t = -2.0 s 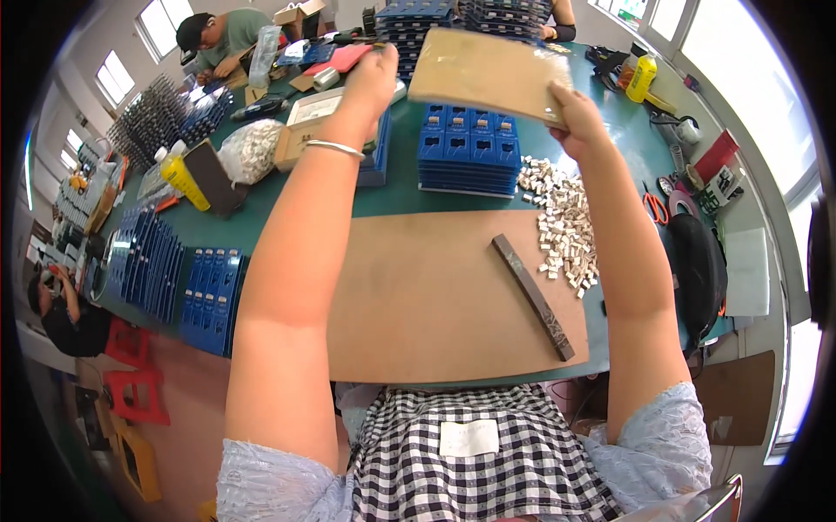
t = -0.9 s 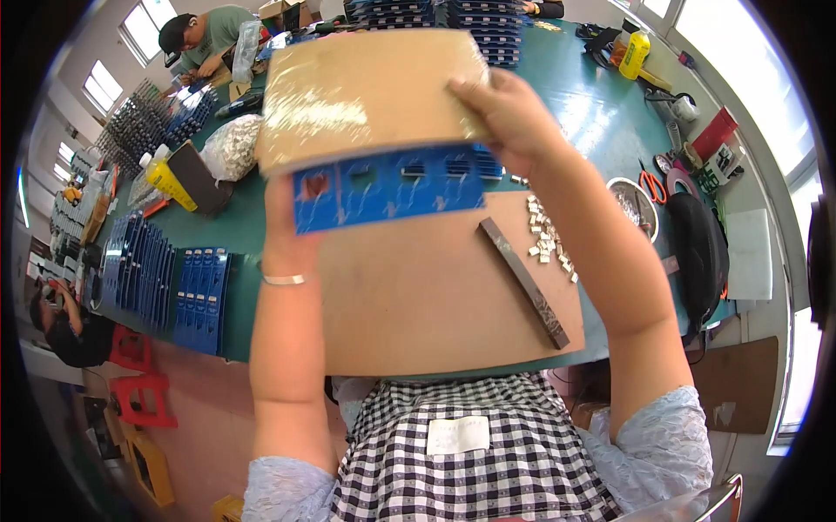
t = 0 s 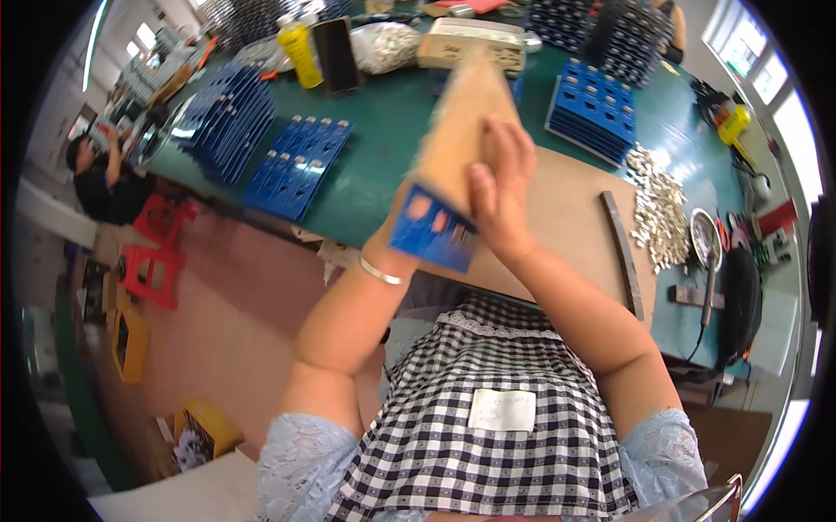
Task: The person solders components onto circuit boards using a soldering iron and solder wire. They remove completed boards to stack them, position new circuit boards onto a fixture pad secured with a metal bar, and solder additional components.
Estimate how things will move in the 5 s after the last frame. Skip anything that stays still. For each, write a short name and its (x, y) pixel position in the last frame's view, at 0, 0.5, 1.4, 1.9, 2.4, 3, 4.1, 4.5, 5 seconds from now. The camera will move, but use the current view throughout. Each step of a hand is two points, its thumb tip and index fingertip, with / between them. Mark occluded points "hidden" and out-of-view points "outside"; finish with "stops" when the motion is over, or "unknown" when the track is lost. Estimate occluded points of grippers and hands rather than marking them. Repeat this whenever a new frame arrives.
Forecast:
tan and white fixture pad: (464, 130) (554, 247) (532, 251) stops
blue circuit board panel: (435, 224) (535, 254) (521, 262) stops
dark metal bar: (624, 254) (624, 254) (603, 223) (558, 220) (550, 242) stops
gray and orange soldering iron: (709, 281) (709, 281) (709, 281) (709, 281) (709, 281) (692, 269) (632, 354) (624, 350) (620, 351)
left hand: (431, 153)/(458, 126) (577, 276)/(593, 245) (552, 292)/(577, 269) (550, 289)/(562, 261) (528, 239)/(524, 229) (524, 279)/(519, 277) (506, 322)/(516, 317) stops
right hand: (462, 167)/(487, 120) (573, 310)/(564, 290) (613, 266)/(621, 245) (570, 260)/(576, 230) (689, 272)/(679, 259) (692, 292)/(697, 286) (640, 364)/(647, 341) (625, 358)/(626, 340) (622, 355)/(620, 339)

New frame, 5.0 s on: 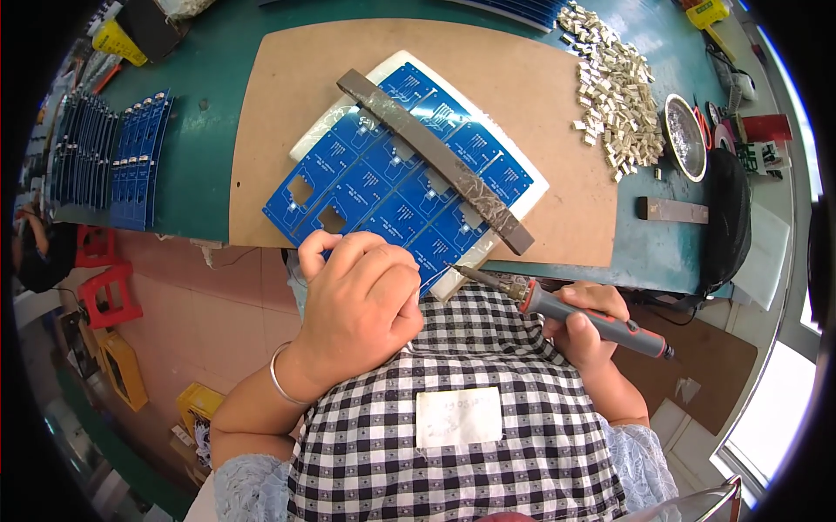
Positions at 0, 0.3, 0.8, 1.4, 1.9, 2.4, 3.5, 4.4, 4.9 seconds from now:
gray and orange soldering iron: (564, 312) (560, 309) (557, 303) (571, 291) (565, 287) (559, 280) (551, 274) (539, 266) (554, 255)
thin solder wire: (431, 279) (431, 278) (434, 268) (436, 258) (440, 252) (438, 244) (410, 244) (410, 231) (409, 230)
left hand: (395, 293)/(402, 294) (396, 291)/(404, 292) (405, 280)/(411, 282) (406, 268)/(412, 269) (409, 263)/(417, 265) (410, 253)/(416, 255) (386, 259)/(384, 267) (390, 240)/(390, 245) (390, 242)/(386, 247)
right hand: (566, 323)/(565, 293) (565, 321)/(562, 292) (565, 308)/(559, 287) (578, 298)/(572, 275) (571, 289)/(565, 275) (565, 281)/(561, 264) (565, 287)/(557, 263) (550, 272)/(541, 253) (568, 259)/(558, 239)

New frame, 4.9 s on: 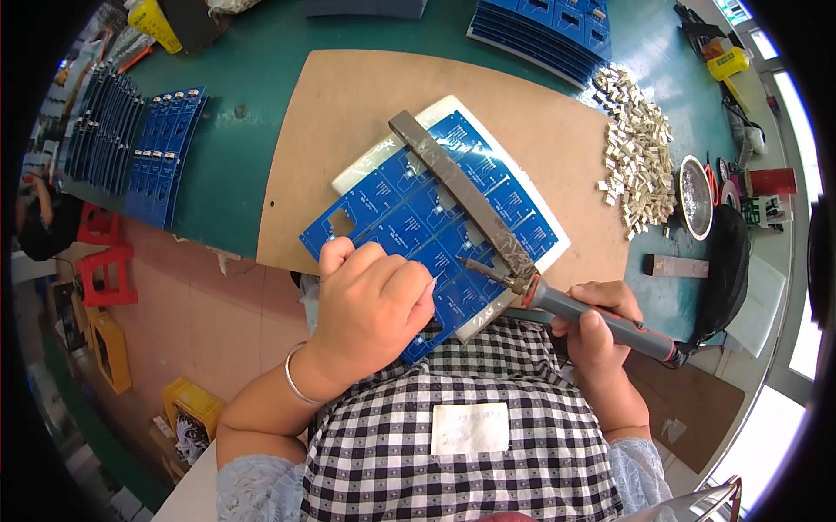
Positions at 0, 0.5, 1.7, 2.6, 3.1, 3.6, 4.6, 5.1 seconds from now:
gray and orange soldering iron: (568, 308) (561, 308) (564, 290) (538, 286) (549, 287) (543, 273) (548, 270) (524, 249)
thin solder wire: (441, 274) (442, 264) (407, 250) (413, 242) (401, 246) (416, 230) (392, 220) (388, 218)
left hand: (420, 282)/(419, 288) (419, 273)/(420, 286) (388, 259)/(386, 261) (392, 250)/(390, 261) (386, 250)/(385, 248) (393, 241)/(391, 251) (372, 220)/(371, 218) (368, 227)/(362, 234)
right hand: (582, 314)/(574, 294) (569, 311)/(562, 295) (574, 297)/(571, 282) (538, 291)/(537, 266) (549, 296)/(548, 273) (542, 274)/(540, 256) (545, 272)/(548, 254) (523, 258)/(522, 231)

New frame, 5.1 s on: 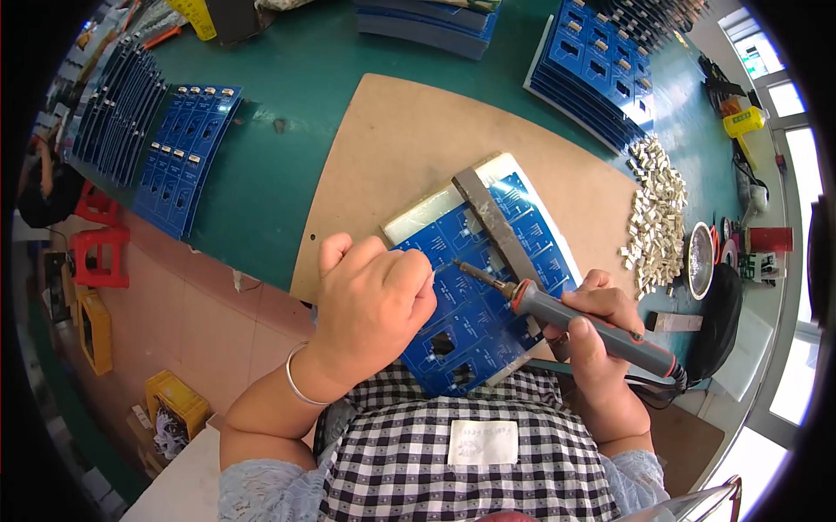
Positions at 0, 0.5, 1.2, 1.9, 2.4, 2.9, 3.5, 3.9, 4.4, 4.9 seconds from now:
gray and orange soldering iron: (566, 317) (553, 314) (555, 310) (564, 313) (573, 312) (569, 305) (565, 296) (567, 301) (591, 326) (703, 242)
thin solder wire: (440, 270) (437, 263) (432, 263) (427, 263) (426, 258) (443, 262) (445, 250) (446, 255) (550, 351) (491, 231)
left hand: (417, 275)/(416, 285) (417, 268)/(417, 279) (421, 255)/(419, 267) (400, 266)/(401, 270) (407, 264)/(402, 268) (420, 266)/(418, 279) (422, 253)/(421, 267) (426, 257)/(425, 264) (528, 348)/(544, 347) (446, 247)/(450, 250)
right hand: (565, 326)/(565, 300) (549, 322)/(550, 296) (554, 317)/(552, 293) (564, 315)/(564, 298) (573, 317)/(570, 297) (570, 306)/(568, 291) (571, 296)/(565, 281) (568, 300)/(566, 283) (553, 353)/(581, 323) (697, 252)/(700, 205)

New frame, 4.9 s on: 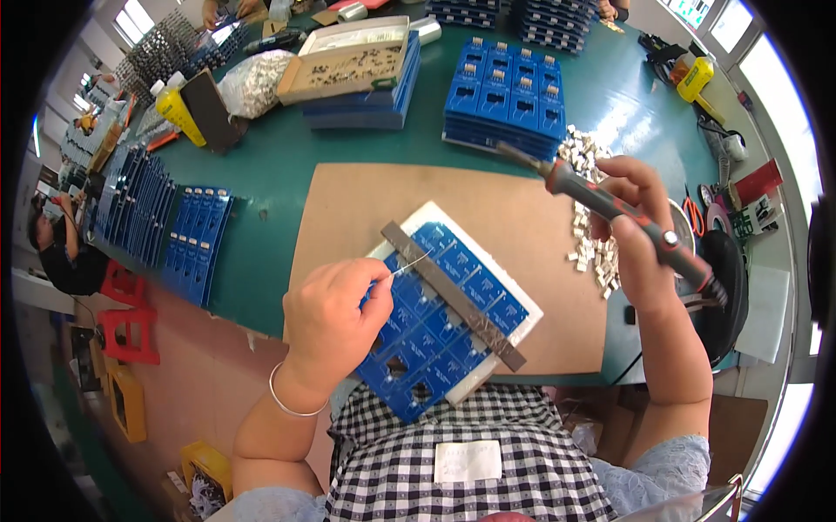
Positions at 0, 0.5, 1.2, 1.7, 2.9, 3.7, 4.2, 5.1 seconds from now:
gray and orange soldering iron: (614, 211) (552, 248) (544, 249) (544, 250) (536, 244) (543, 266) (537, 263) (570, 288)
thin solder wire: (410, 265) (425, 248) (426, 247) (425, 248) (426, 243) (431, 259) (429, 258) (446, 274)
left hand: (378, 283)/(377, 284) (399, 264)/(398, 260) (403, 259)/(397, 262) (403, 259)/(397, 262) (405, 253)/(403, 256) (406, 266)/(405, 268) (405, 262)/(404, 265) (428, 275)/(424, 278)
right hand: (606, 223)/(601, 178) (553, 241)/(541, 236) (544, 241)/(535, 237) (544, 242)/(532, 239) (536, 235)/(526, 235) (544, 261)/(535, 255) (538, 258)/(529, 253) (579, 279)/(566, 276)

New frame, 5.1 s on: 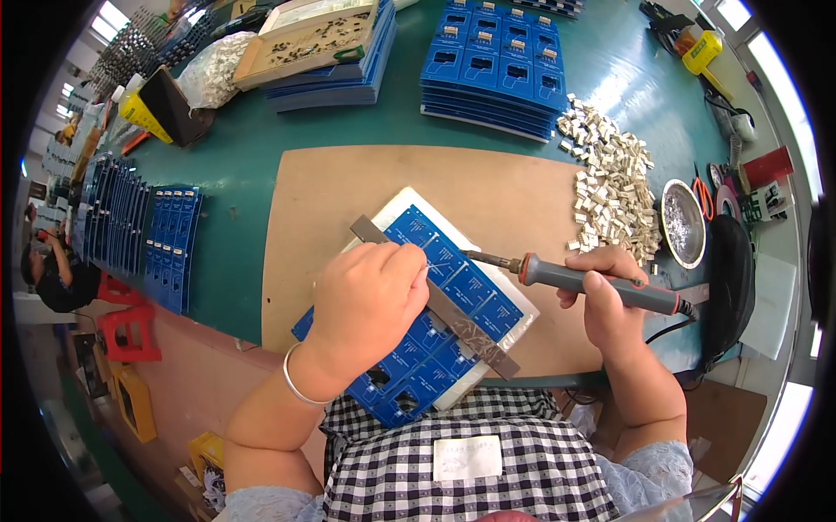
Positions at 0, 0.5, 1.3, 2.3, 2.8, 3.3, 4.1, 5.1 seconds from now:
gray and orange soldering iron: (576, 282) (562, 280) (556, 272) (585, 296) (577, 295) (571, 292) (627, 285) (617, 313)
thin solder wire: (435, 266) (440, 261) hidden (432, 277) (445, 274) (450, 273) (449, 272) (479, 289)
left hand: (415, 267)/(411, 272) (414, 266)/(412, 272) (425, 255)/(419, 258) (415, 280)/(414, 281) (422, 285)/(424, 284) (426, 289)/(429, 287) (425, 287)/(432, 277) (454, 293)/(463, 293)
right hand: (586, 272)/(571, 266) (570, 275)/(557, 266) (560, 265)/(549, 261) (600, 294)/(583, 282) (581, 291)/(569, 281) (577, 285)/(564, 276) (654, 287)/(631, 272) (636, 314)/(619, 303)

